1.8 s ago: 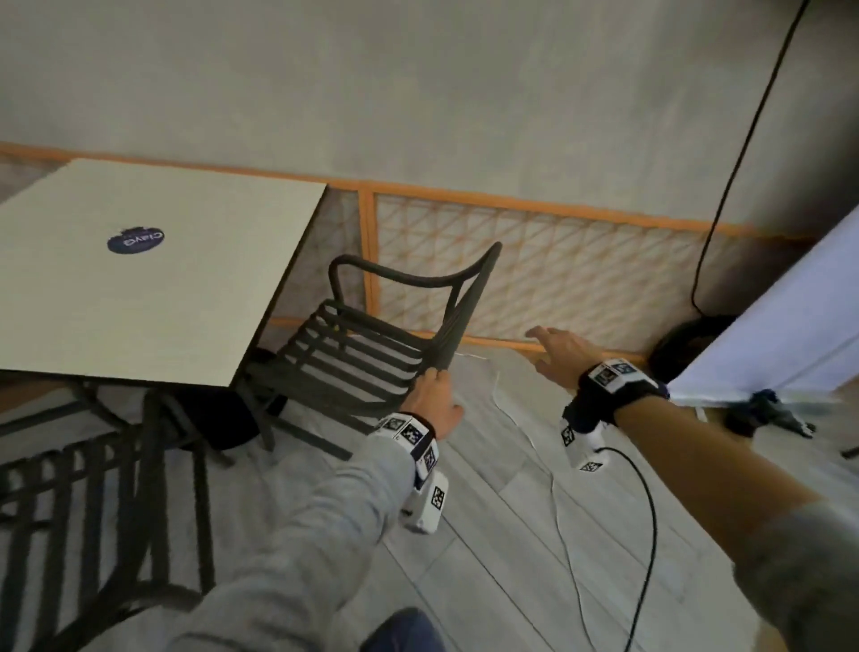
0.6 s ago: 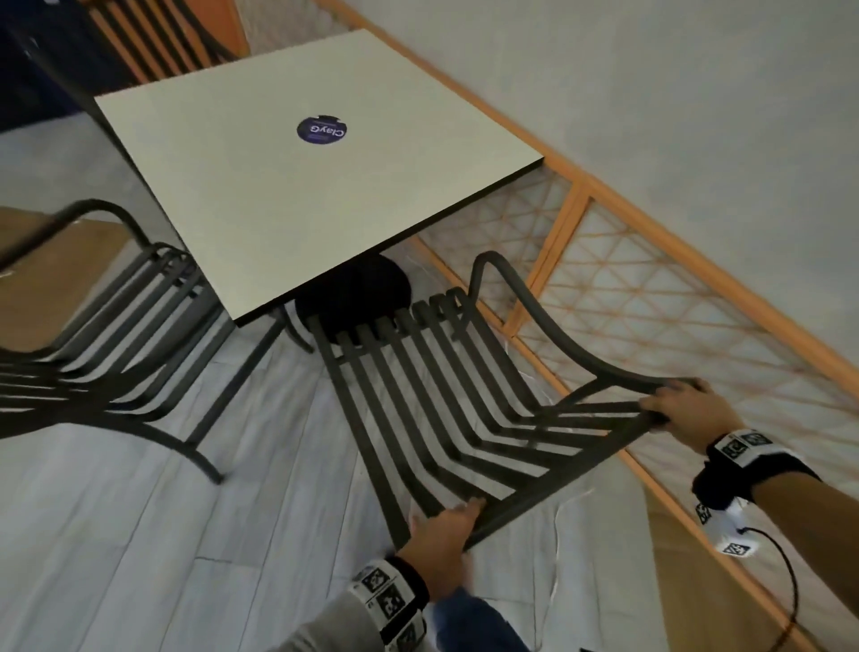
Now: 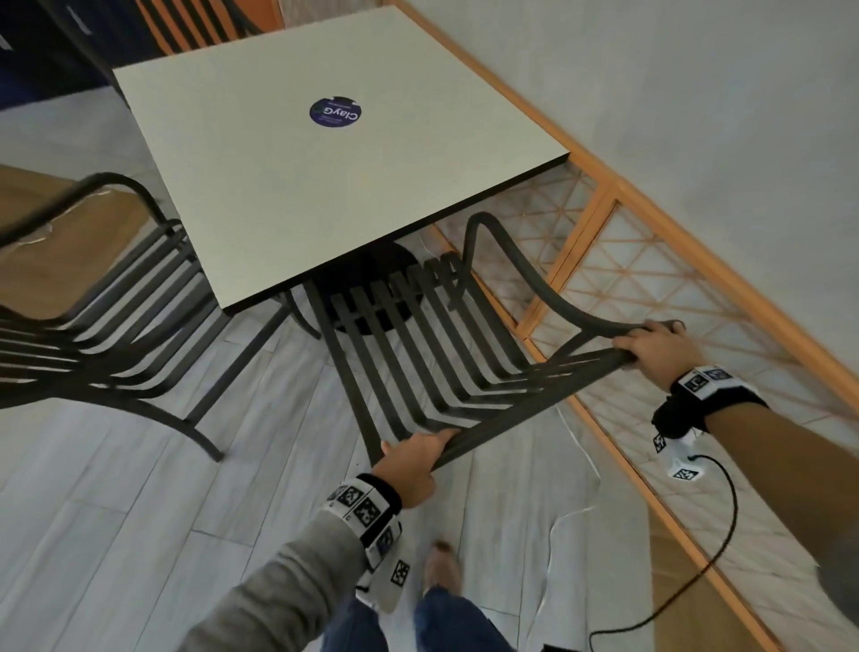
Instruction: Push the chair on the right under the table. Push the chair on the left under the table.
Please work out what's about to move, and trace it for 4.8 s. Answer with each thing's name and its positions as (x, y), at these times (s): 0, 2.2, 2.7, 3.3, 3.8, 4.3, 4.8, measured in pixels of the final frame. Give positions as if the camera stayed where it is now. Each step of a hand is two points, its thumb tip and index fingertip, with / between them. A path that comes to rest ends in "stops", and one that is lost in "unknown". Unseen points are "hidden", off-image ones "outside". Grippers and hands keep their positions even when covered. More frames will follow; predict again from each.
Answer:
dark slatted armchair: (454, 360) (333, 325) stops
dark slatted armchair: (107, 323) (107, 323) (107, 323) (67, 299) (56, 310) (52, 314) (122, 293)

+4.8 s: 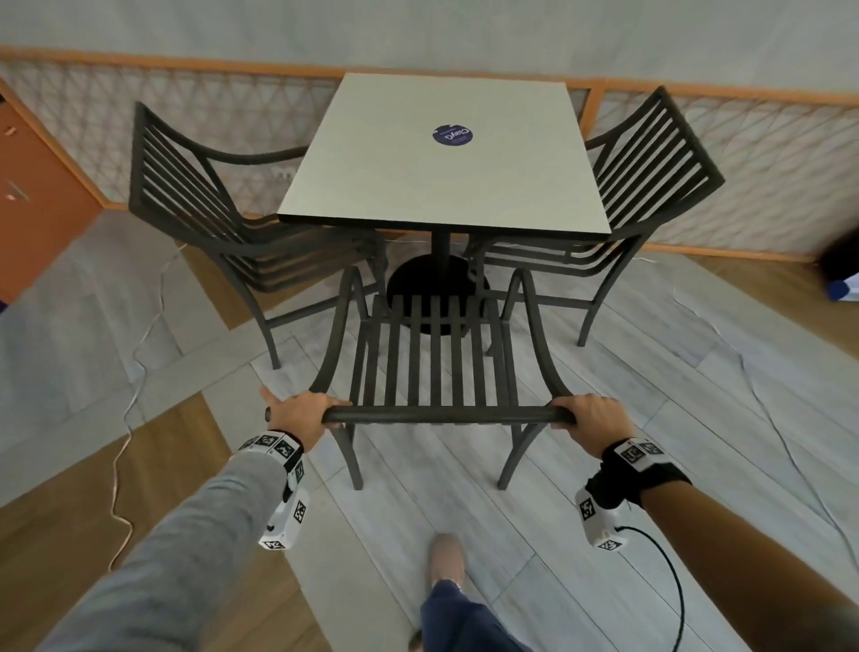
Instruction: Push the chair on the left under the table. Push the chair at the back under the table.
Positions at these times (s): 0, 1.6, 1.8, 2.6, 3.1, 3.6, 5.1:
dark slatted armchair: (429, 374) (359, 301) stops
dark slatted armchair: (252, 226) (252, 226) (252, 226) (252, 226) (252, 226) (250, 205) (257, 184)

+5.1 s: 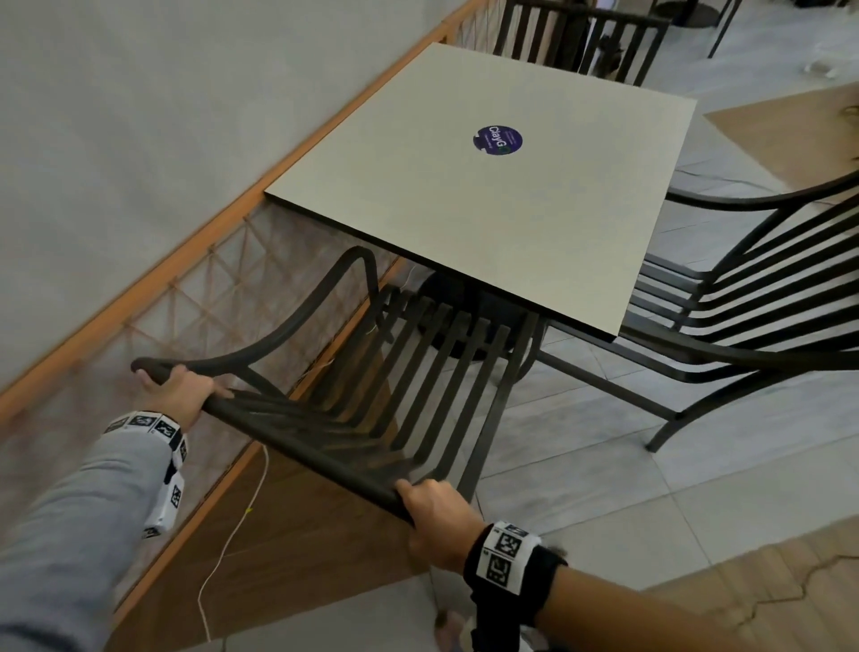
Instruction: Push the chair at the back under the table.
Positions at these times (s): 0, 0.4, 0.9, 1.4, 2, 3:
dark slatted armchair: (383, 397) (377, 405) (373, 411) (392, 365) (397, 344) (409, 356)
left hand: (204, 404)/(197, 397) (211, 427)/(218, 427) (218, 428)/(191, 421) (241, 362)/(220, 359) (265, 341)/(275, 326) (390, 378)/(324, 369)
right hand: (410, 521)/(403, 503) (411, 537)/(401, 524) (410, 543)/(399, 531) (424, 462)/(415, 456) (434, 421)/(422, 409) (501, 384)/(480, 370)

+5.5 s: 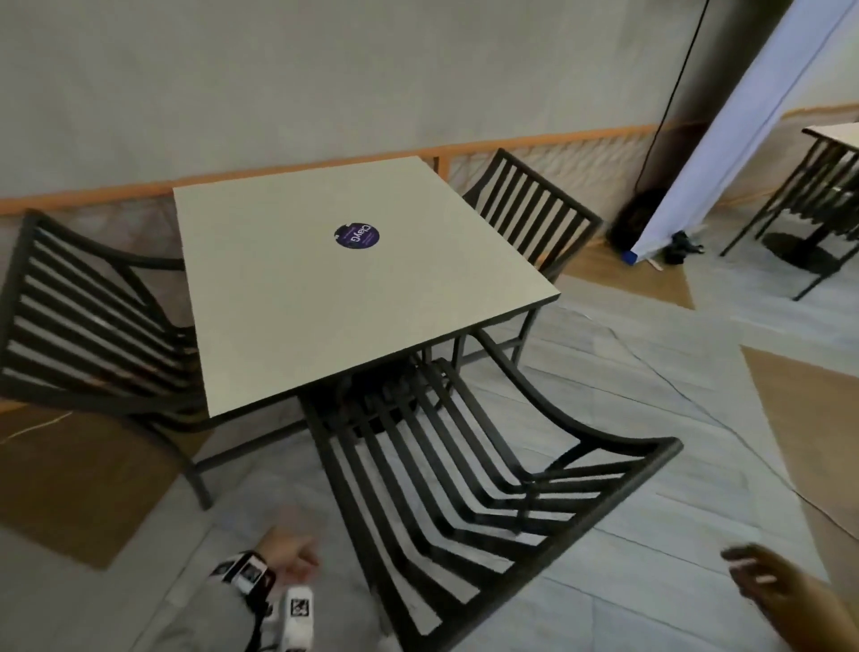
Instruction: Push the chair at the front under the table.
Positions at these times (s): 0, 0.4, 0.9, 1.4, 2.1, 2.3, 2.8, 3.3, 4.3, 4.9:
dark slatted armchair: (463, 491) (463, 491) (450, 532) (436, 530) (439, 515) (391, 471) stops

